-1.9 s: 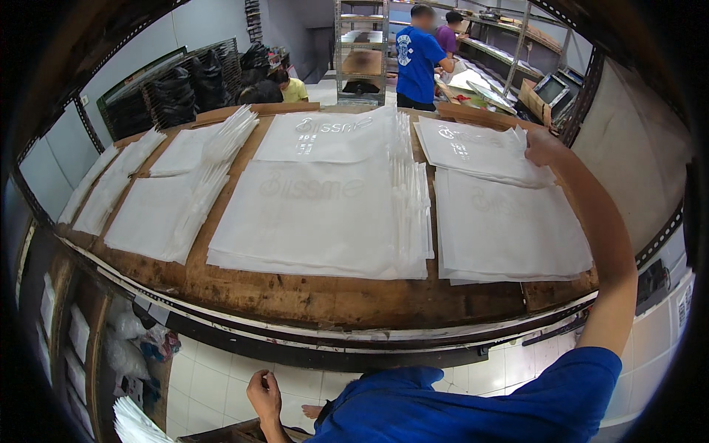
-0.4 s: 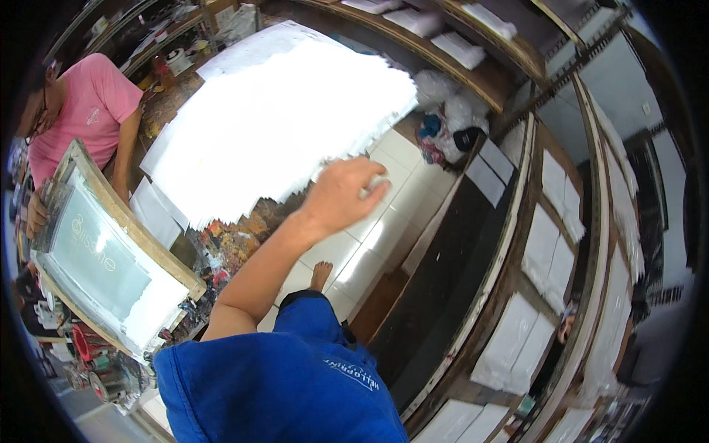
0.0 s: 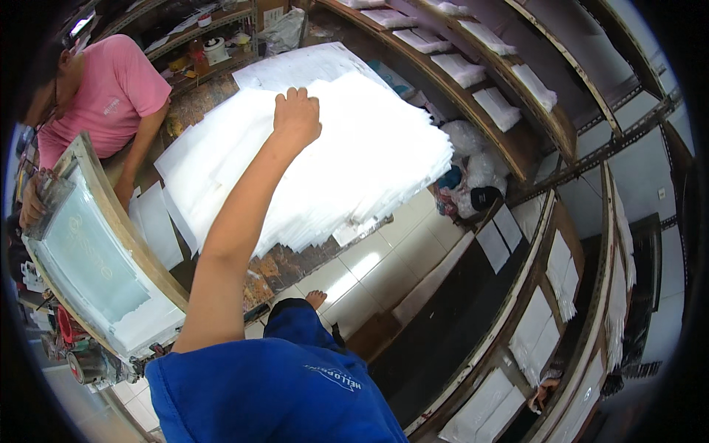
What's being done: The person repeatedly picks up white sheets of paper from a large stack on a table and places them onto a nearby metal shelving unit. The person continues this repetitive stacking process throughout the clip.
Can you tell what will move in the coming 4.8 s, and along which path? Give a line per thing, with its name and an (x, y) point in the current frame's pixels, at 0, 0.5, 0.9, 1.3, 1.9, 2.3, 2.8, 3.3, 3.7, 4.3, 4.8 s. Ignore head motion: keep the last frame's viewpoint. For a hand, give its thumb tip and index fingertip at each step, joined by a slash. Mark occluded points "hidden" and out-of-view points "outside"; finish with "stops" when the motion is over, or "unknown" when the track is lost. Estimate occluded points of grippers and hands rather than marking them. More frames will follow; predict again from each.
white printed sheet: (238, 138) (353, 119) (564, 229) hidden hidden hidden hidden hidden hidden hidden hidden
white printed sheet: hidden hidden hidden hidden hidden hidden hidden hidden (253, 141) (337, 156) (385, 243)
left hand: (315, 119)/(311, 112) (369, 136)/(386, 127) (512, 347)/(527, 317) (484, 342)/(494, 335) (442, 377)/(445, 374) (434, 357)/(438, 355) (429, 296)/(431, 290) (360, 202)/(359, 191) (323, 128)/(315, 114) (375, 202)/(384, 181) (380, 245)/(397, 244)

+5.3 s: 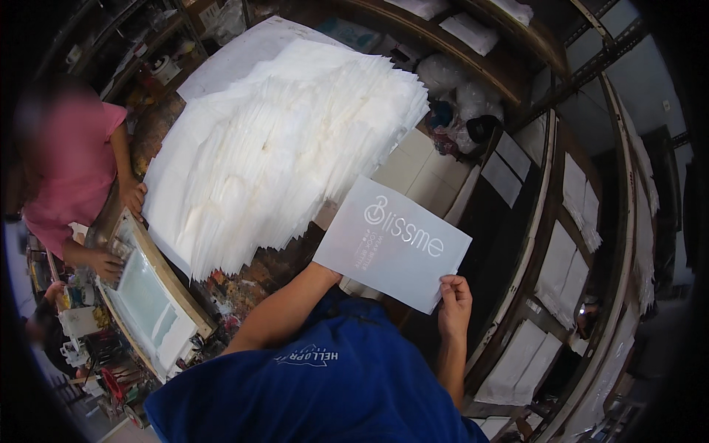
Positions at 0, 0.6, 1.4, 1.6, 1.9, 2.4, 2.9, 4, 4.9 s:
white printed sheet: (391, 244) (412, 281) (416, 281) (408, 271) (394, 262) (387, 267) (408, 304) (449, 392) outside
white printed sheet: hidden hidden hidden hidden hidden (160, 183) (230, 143) (391, 227) (382, 404)
left hand: (355, 208)/(378, 205) (353, 239)/(376, 241) (362, 279)/(361, 266) (344, 274)/(344, 260) (309, 270)/(311, 254) (233, 115)/(224, 105) (237, 82)/(238, 83) (408, 243)/(421, 229) (354, 407)/(363, 409)
right hand: (444, 284)/(443, 281) (458, 306)/(456, 303) (425, 285)/(420, 279) (417, 275)/(413, 270) (408, 269)/(404, 263) (405, 276)/(402, 272) (424, 317)/(420, 313) (461, 431)/(467, 428) outside

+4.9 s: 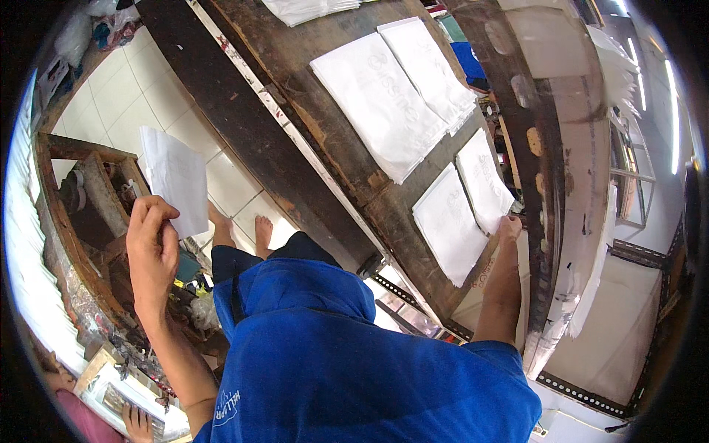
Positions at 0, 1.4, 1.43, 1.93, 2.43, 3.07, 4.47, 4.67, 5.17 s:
white printed sheet: (484, 181) hidden hidden hidden hidden hidden hidden hidden (407, 35)
white printed sheet: (177, 181) (451, 225) (452, 224) hidden hidden hidden (321, 70) stops
white printed sheet: hidden hidden hidden hidden hidden hidden (436, 85) (435, 75) outside
left hand: (163, 230)/(166, 217) (228, 254)/(230, 236) (223, 253)/(225, 234) (141, 208)/(136, 195) unknown
right hand: (509, 217)/(511, 218) (478, 259)/(480, 255) (478, 260)/(480, 256) (481, 191)/(485, 186) (110, 122)/(114, 118) unknown

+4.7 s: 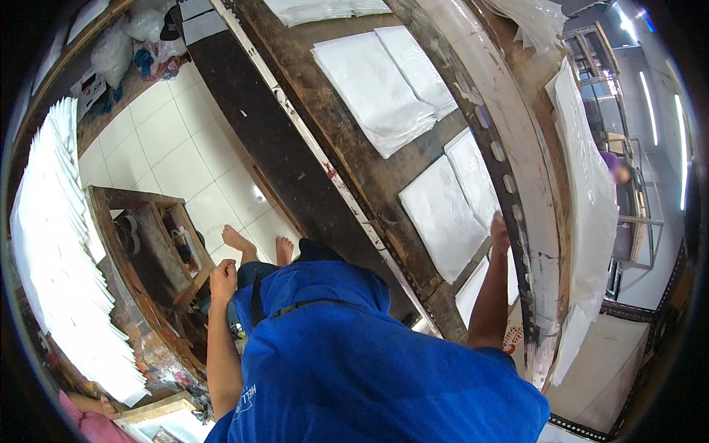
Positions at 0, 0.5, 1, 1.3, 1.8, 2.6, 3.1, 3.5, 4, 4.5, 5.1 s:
white printed sheet: hidden hidden hidden hidden (72, 355) (62, 309) (73, 165) (224, 131) (441, 211) (444, 222) (441, 220)
left hand: (230, 266)/(232, 264) (223, 261)/(223, 257) (105, 235)/(101, 223) (64, 273)/(61, 267) unknown
right hand: (492, 210)/(499, 210) (421, 197)/(441, 178) (365, 100)/(366, 83) (174, 171)/(169, 165) (159, 189)/(157, 181) (165, 180)/(166, 173) (94, 155)/(100, 156) (229, 146)/(236, 141) (471, 244)/(475, 241) (470, 255)/(471, 252) (422, 156)/(425, 147)

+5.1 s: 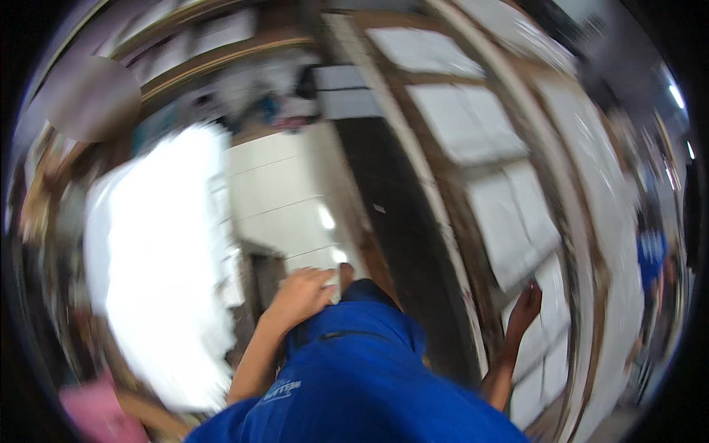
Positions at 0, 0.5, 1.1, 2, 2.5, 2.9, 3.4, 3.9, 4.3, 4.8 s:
white printed sheet: hidden hidden (96, 351) (298, 119) (519, 221) (538, 226) (538, 226) hidden hidden hidden
left hand: (332, 288)/(333, 272) (222, 285)/(211, 278) (143, 278)/(132, 280) (295, 208)/(290, 186) (305, 215)/(302, 206) (324, 234)/(320, 226) (328, 239)/(326, 231) (334, 236)/(327, 233) (259, 219)/(251, 220) (203, 242)/(194, 243)
right hand: (528, 292)/(531, 284) (331, 227)/(327, 222) (329, 212)/(327, 208) (322, 183)/(313, 179) (560, 235)/(565, 232) (565, 250)/(569, 250) (560, 249)/(561, 253) (528, 181)/(530, 177) (344, 161)/(340, 160) (282, 183)/(280, 183)

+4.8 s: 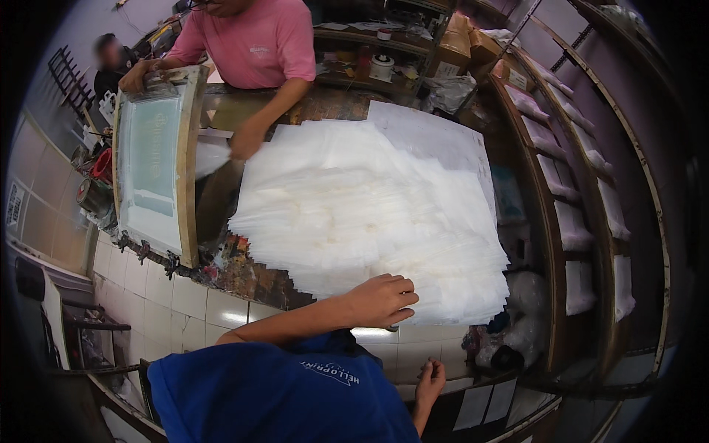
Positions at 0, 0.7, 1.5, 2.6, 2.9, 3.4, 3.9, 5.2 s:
white printed sheet: hidden (330, 178) (497, 342) outside outside hidden hidden hidden
left hand: (408, 314)/(410, 301) (396, 209)/(382, 191) (447, 359)/(469, 357) (427, 384)/(438, 385) (426, 386)/(437, 388) (445, 377)/(455, 371) (428, 296)/(429, 285) (413, 267)/(411, 249)
right hand: (428, 364)/(429, 361) (430, 363)/(431, 360) (475, 364)/(480, 366) outside outside (432, 419)/(432, 417) (436, 379)/(435, 382) (437, 337)/(436, 339)

